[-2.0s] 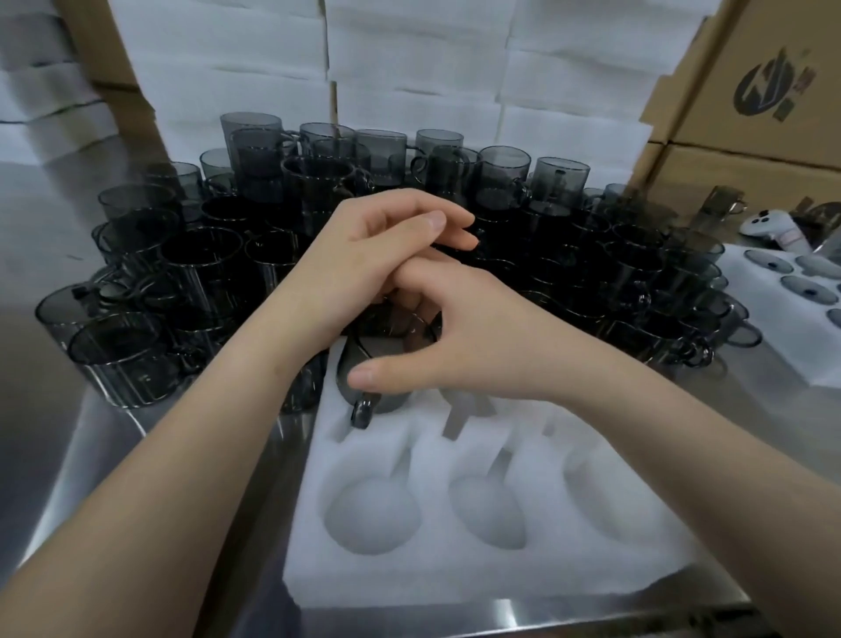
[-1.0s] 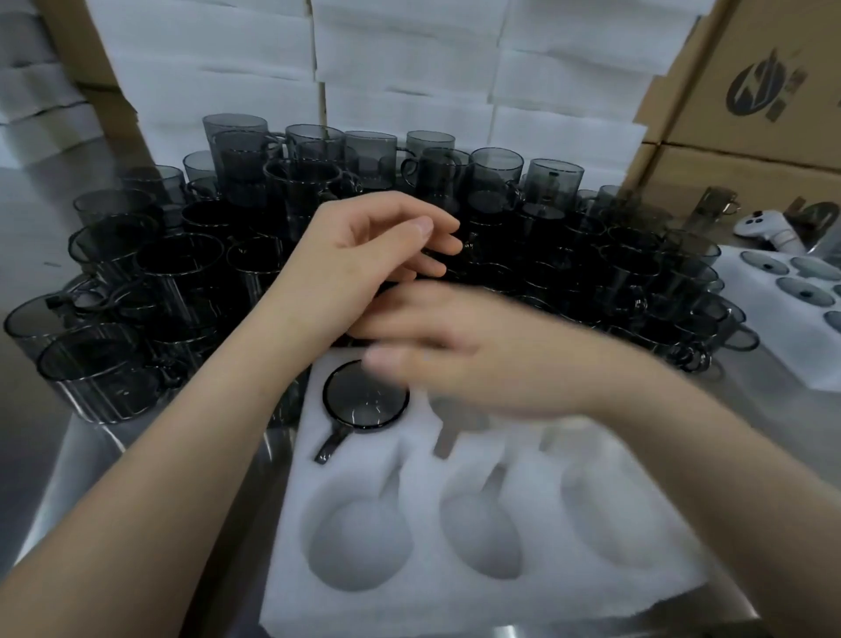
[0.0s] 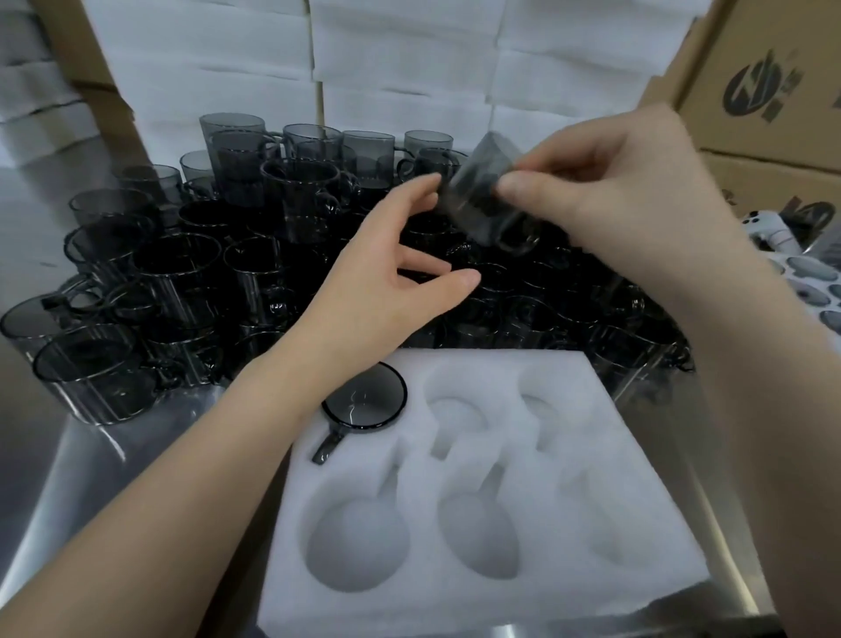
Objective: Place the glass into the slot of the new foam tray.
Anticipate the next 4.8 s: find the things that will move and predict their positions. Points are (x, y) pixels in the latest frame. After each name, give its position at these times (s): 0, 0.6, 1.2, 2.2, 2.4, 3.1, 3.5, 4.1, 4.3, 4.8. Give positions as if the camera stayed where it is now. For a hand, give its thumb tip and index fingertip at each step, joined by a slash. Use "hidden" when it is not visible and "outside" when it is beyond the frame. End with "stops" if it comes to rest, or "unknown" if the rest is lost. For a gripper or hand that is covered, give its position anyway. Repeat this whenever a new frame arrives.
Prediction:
smoky glass mug: (486, 193) (451, 268) (441, 253) (426, 229) (427, 222) (454, 251) (440, 244) (480, 263) (469, 237) (471, 266)
left hand: (480, 280)/(450, 179) (493, 315)/(468, 236) (474, 294)/(446, 231) (462, 240)/(417, 184) (458, 235)/(420, 172) (476, 291)/(437, 228) (466, 291)/(435, 211) (485, 309)/(488, 212) (475, 280)/(479, 195) (466, 310)/(474, 203)
right hand: (495, 179)/(491, 183) (449, 282)/(446, 224) (470, 260)/(447, 220) (459, 229)/(446, 277) (459, 229)/(464, 280) (495, 202)/(512, 285) (485, 222)/(464, 187) (500, 197)/(499, 228) (503, 209)/(468, 185) (487, 203)/(497, 233)

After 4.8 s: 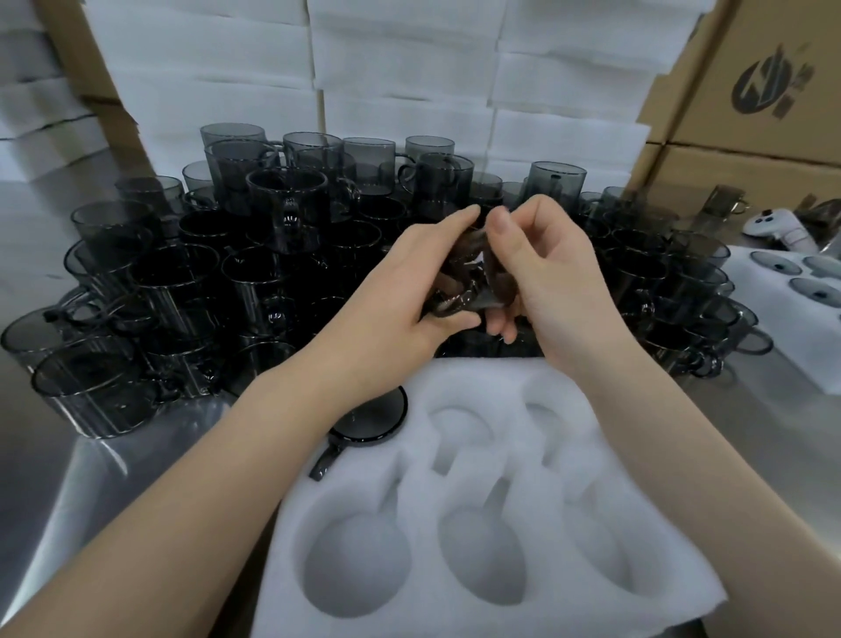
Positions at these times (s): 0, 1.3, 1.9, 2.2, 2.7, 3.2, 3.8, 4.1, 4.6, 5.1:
smoky glass mug: (473, 272) (476, 271) (480, 254) (475, 259) (495, 276) (472, 266) (479, 273) (467, 257) (467, 238) (471, 239)
left hand: (469, 317)/(476, 208) (473, 310)/(476, 193) (472, 304)/(490, 179) (509, 322)/(484, 191) (496, 338)/(545, 200) (489, 310)/(458, 182) (486, 330)/(503, 212) (475, 319)/(465, 188) (477, 292)/(443, 168) (472, 274)/(447, 159)
right hand: (487, 207)/(499, 238) (488, 206)/(478, 225) (487, 199)/(417, 226) (491, 203)/(439, 231) (488, 211)/(414, 245) (481, 229)/(438, 228) (480, 220)/(460, 226) (476, 228)/(439, 218) (482, 235)/(455, 205) (490, 215)/(446, 197)

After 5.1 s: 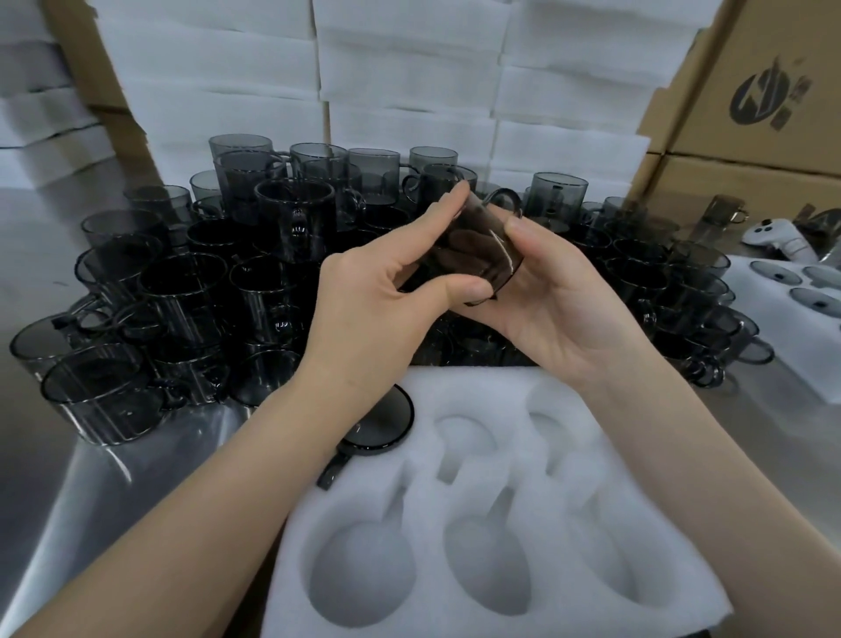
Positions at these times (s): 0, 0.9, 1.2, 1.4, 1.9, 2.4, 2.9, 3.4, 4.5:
smoky glass mug: (476, 250) (483, 354) (464, 403) (455, 404) (465, 410) (473, 415) stops
smoky glass mug: hidden hidden hidden hidden hidden (417, 344) (413, 342) (421, 332) (423, 258)
left hand: (477, 284)/(453, 173) (394, 225)/(425, 242) (420, 248)/(446, 275) (426, 252)/(453, 278) (425, 250)/(451, 277) (396, 221)/(427, 245) (387, 211)/(424, 232) (350, 174)/(393, 200) (462, 304)/(428, 234)
right hand: (494, 226)/(450, 208) (460, 376)/(446, 312) (404, 392)/(442, 363) (389, 371)/(438, 357) (372, 428)/(379, 345) (439, 352)/(397, 358) (436, 362)/(420, 367) (449, 323)/(435, 329) (456, 275)/(450, 225)

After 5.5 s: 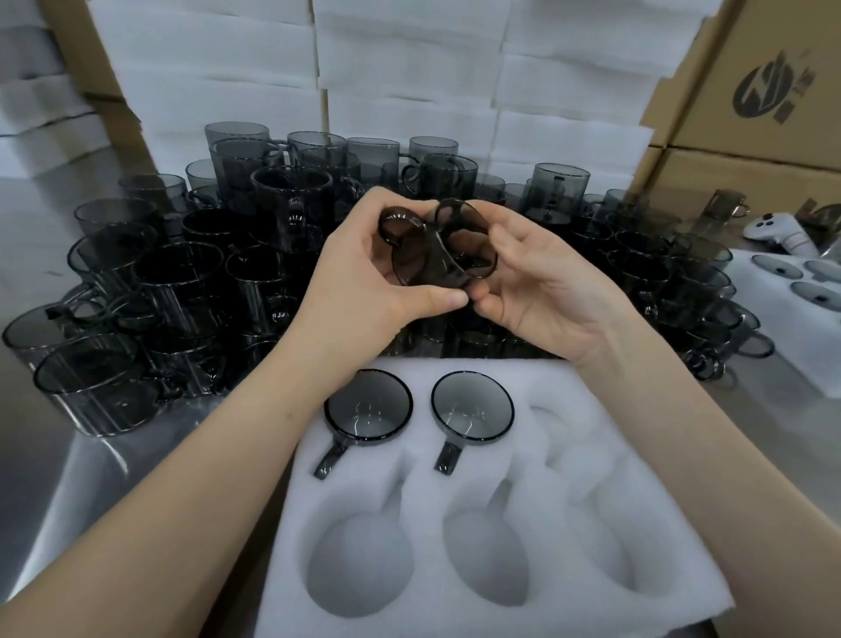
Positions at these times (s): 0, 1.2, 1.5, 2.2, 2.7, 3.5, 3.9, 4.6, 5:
smoky glass mug: (440, 247) (439, 254) (450, 260) (478, 260) (474, 260) (468, 263) (479, 271) (461, 261) (465, 288)
left hand: (463, 302)/(440, 220) (480, 299)/(446, 208) (486, 310)/(445, 189) (508, 339)/(481, 179) (491, 312)/(478, 181) (495, 303)/(458, 167) (493, 324)/(495, 193) (502, 297)/(430, 169) (484, 321)/(471, 198)
right hand: (482, 235)/(450, 211) (456, 243)/(421, 212) (456, 221)/(429, 223) (484, 189)/(421, 217) (482, 192)/(441, 222) (470, 212)/(439, 223) (474, 209)/(443, 220) (459, 229)/(457, 211) (475, 221)/(468, 234)

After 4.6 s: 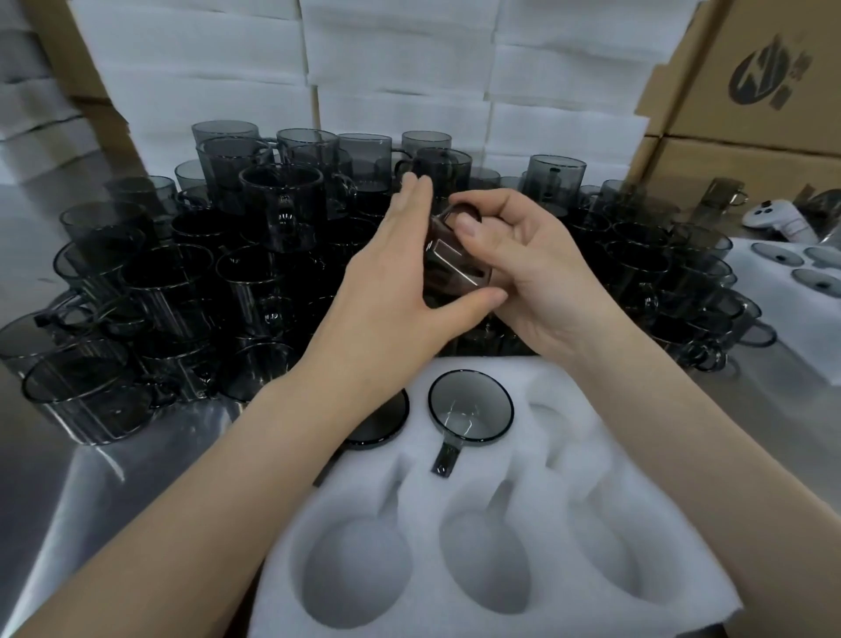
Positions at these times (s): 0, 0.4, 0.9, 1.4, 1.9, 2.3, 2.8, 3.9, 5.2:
smoky glass mug: (456, 257) (462, 284) (411, 253) (409, 235) (424, 256) (424, 254) (425, 250) (432, 250) (510, 255)
left hand: (499, 292)/(422, 163) (482, 317)/(465, 191) (449, 281)/(425, 162) (453, 272)/(427, 178) (442, 263)/(421, 184) (460, 290)/(453, 204) (480, 283)/(428, 167) (475, 291)/(440, 196) (495, 305)/(478, 228)
right hand: (453, 224)/(450, 205) (470, 215)/(463, 229) (448, 250)/(465, 282) (466, 233)/(464, 270) (489, 224)/(470, 260) (461, 227)/(499, 286) (434, 269)/(433, 205) (458, 239)/(431, 218) (510, 198)/(498, 213)

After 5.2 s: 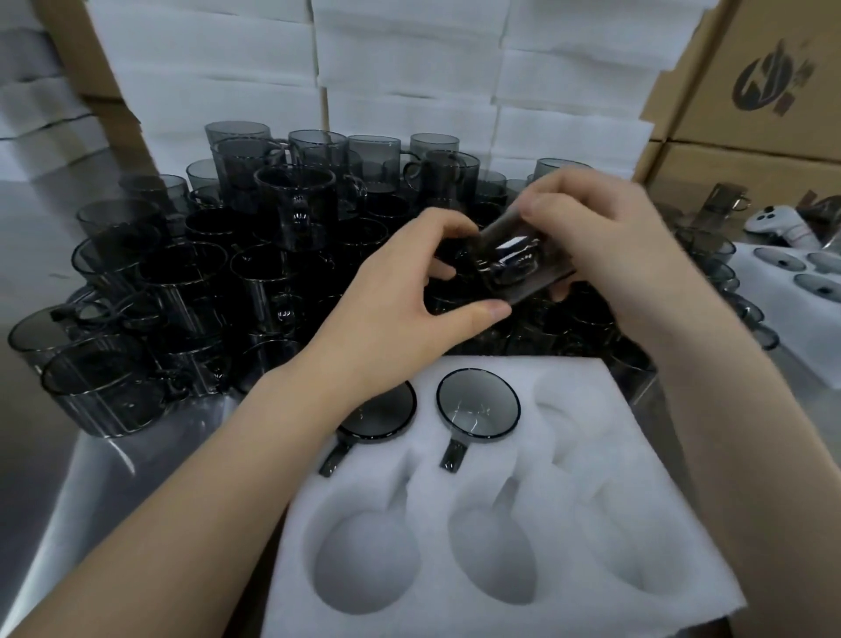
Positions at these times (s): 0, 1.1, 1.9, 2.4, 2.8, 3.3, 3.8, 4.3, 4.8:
smoky glass mug: (519, 257) (590, 386) (570, 419) (563, 426) (562, 420) (561, 413) (574, 401) stops
smoky glass mug: (448, 179) (448, 179) (448, 179) (448, 179) (448, 179) (448, 179) (449, 183) (460, 183) (453, 260)
left hand: (504, 306)/(488, 230) (503, 356)/(481, 369) (505, 353)/(474, 368) (503, 354)/(473, 369) (504, 355)/(475, 370) (504, 348)/(473, 366) (499, 346)/(472, 362) (467, 281)/(440, 269) (486, 302)/(458, 238)
right hand: (520, 201)/(508, 216) (529, 397)/(552, 359) (531, 366)/(490, 357) (533, 366)/(492, 349) (521, 384)/(486, 327) (522, 352)/(474, 320) (459, 177)/(449, 163) (476, 197)/(481, 191) (467, 280)/(456, 227)

